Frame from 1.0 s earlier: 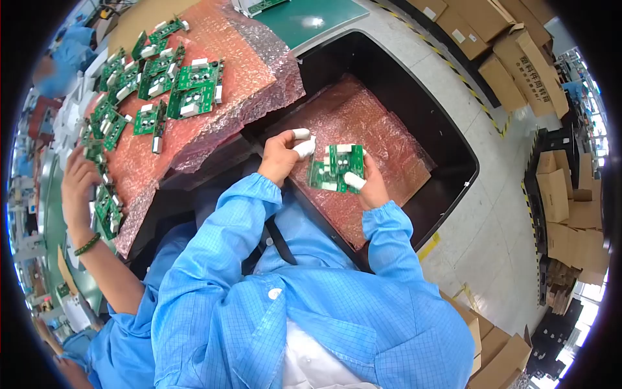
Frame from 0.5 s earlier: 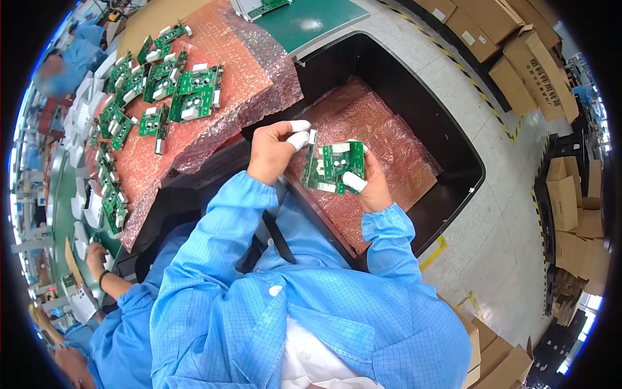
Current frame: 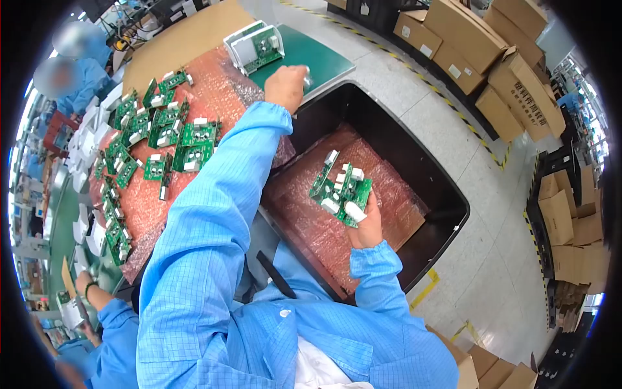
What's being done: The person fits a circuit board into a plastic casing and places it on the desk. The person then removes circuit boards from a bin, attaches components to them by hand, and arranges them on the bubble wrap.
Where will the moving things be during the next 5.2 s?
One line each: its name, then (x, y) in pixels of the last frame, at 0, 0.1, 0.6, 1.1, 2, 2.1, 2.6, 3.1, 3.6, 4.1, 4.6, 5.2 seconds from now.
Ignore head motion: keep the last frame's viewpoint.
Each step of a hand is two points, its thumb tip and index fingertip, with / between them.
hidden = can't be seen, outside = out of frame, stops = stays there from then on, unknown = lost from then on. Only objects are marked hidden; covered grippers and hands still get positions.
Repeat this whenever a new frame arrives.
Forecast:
green circuit board with white connectors: (343, 193) (344, 190) (292, 192) (264, 200) (210, 207) (197, 210) (136, 191) (139, 200) stops
left hand: (302, 75)/(305, 70) (300, 85)/(302, 81) (280, 186)/(274, 149) (239, 204)/(229, 168) (187, 214)/(182, 190) (174, 217)/(168, 193) (125, 197)/(115, 187) (124, 198)/(112, 186) (190, 283)/(180, 273) (126, 282)/(128, 287) (117, 281)/(119, 283) (114, 278)/(115, 277)
right hand: (347, 204)/(358, 178) (347, 201)/(360, 175) (296, 207)/(310, 174) (282, 200)/(285, 178) (239, 221)/(238, 214) (226, 222)/(224, 212) (260, 202)/(263, 187) (306, 80)/(303, 71) (302, 82)/(292, 76) (306, 184)/(306, 172) (282, 235)/(282, 226) (282, 234)/(283, 227)

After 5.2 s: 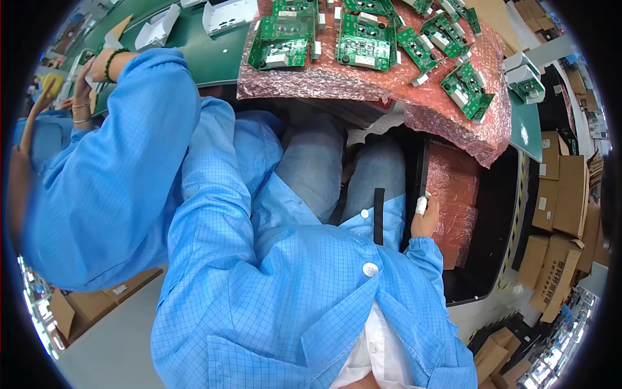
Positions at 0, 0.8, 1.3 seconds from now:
left hand: (192, 72)/(192, 72) (295, 116)/(297, 120) (392, 161)/(399, 161)
right hand: (422, 200)/(426, 195) (417, 219)/(426, 211) (399, 271)/(406, 269)

